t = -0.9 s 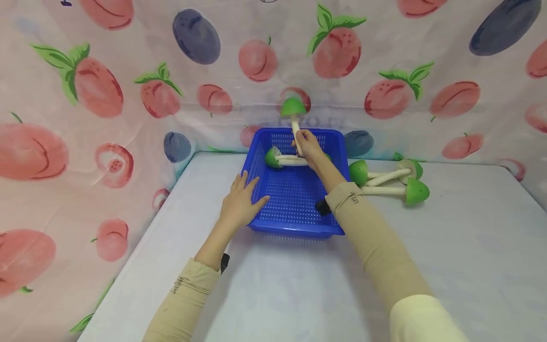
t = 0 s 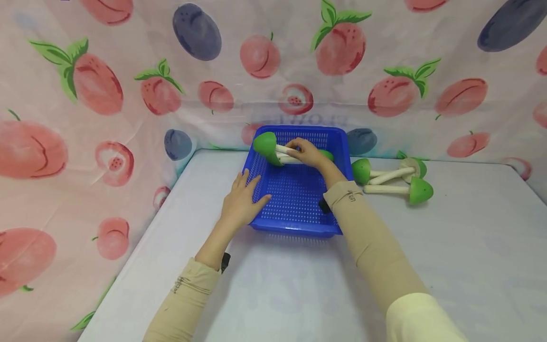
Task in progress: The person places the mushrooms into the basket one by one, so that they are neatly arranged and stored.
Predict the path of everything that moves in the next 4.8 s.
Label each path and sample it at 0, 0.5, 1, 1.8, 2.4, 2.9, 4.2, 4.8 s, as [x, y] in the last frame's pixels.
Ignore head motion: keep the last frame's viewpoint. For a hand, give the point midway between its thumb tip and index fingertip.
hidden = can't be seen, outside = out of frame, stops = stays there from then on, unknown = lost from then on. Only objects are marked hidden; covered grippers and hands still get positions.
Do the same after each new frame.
green-capped toy mushroom: [278, 148] [281, 163] [282, 169] [287, 171] stops
right hand: [288, 151] [289, 162] [292, 172] [297, 173] [294, 175] stops

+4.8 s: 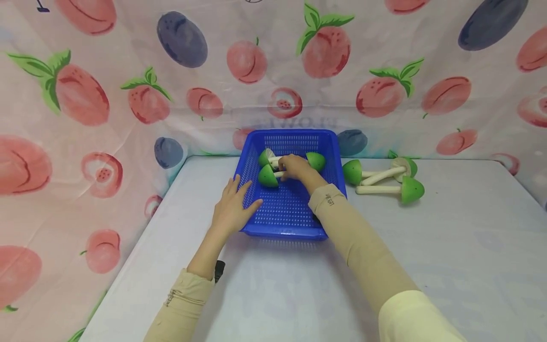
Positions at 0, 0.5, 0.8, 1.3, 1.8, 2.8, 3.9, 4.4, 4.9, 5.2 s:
right hand: [282, 176] [280, 167] [280, 158] [283, 147] [326, 146] [406, 175] [403, 185] [404, 186] [402, 186] [406, 183]

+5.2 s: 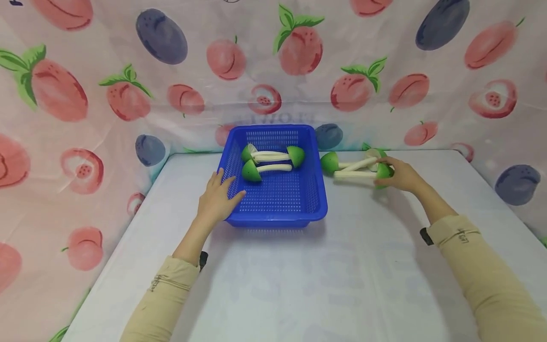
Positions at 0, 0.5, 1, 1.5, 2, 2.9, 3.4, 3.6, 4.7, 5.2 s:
green-capped toy mushroom: [369, 175] [368, 163] [349, 146] [317, 140] [294, 146] [283, 160] [283, 164] [282, 168] stops
right hand: [376, 172] [375, 161] [360, 144] [328, 138] [306, 144] [294, 154] [293, 160] [291, 165] [289, 175] [288, 173]

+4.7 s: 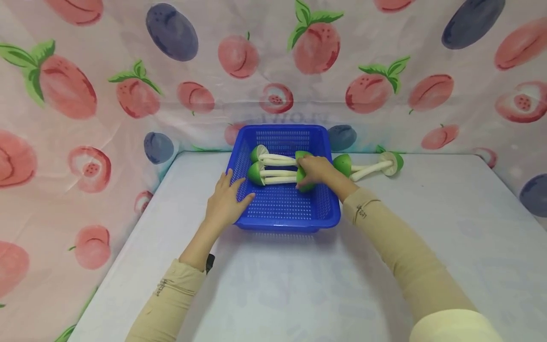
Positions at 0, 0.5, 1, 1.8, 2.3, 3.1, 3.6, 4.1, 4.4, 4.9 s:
right hand: [300, 178] [299, 175] [297, 171] [300, 163] [299, 158] [310, 153] [336, 155] [352, 157] [360, 161] [365, 168]

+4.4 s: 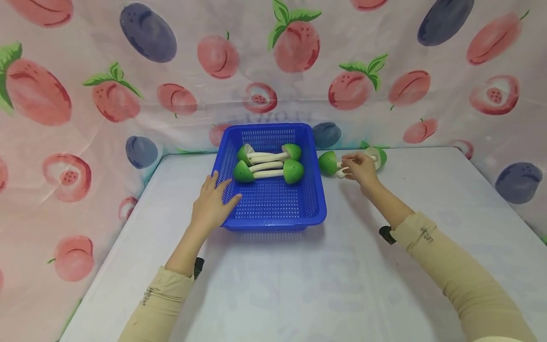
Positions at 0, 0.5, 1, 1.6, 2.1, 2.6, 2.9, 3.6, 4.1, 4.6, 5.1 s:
green-capped toy mushroom: [369, 160] [369, 160] [369, 160] [363, 162] [366, 164] [369, 165] [372, 157] [346, 148] [350, 138] [348, 131] [341, 114]
right hand: [344, 159] [349, 165] [348, 168] [353, 167] [349, 169] [352, 169] [357, 164] [343, 154] [342, 144] [343, 136] [334, 118]

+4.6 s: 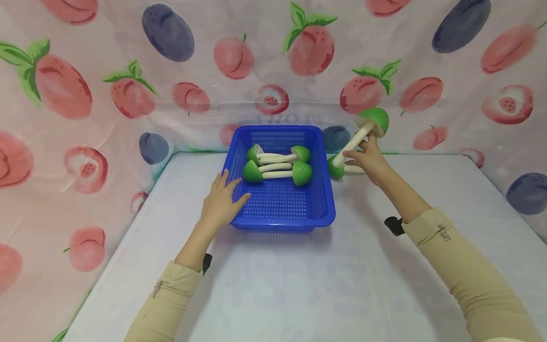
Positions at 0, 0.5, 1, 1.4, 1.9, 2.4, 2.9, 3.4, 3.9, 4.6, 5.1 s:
green-capped toy mushroom: [362, 134] [355, 117] [320, 107] [296, 107] [265, 130] [256, 155] [257, 175] [261, 186] [263, 191] stops
right hand: [354, 140] [346, 121] [315, 108] [290, 112] [261, 137] [257, 158] [261, 176] [265, 188] [268, 192] stops

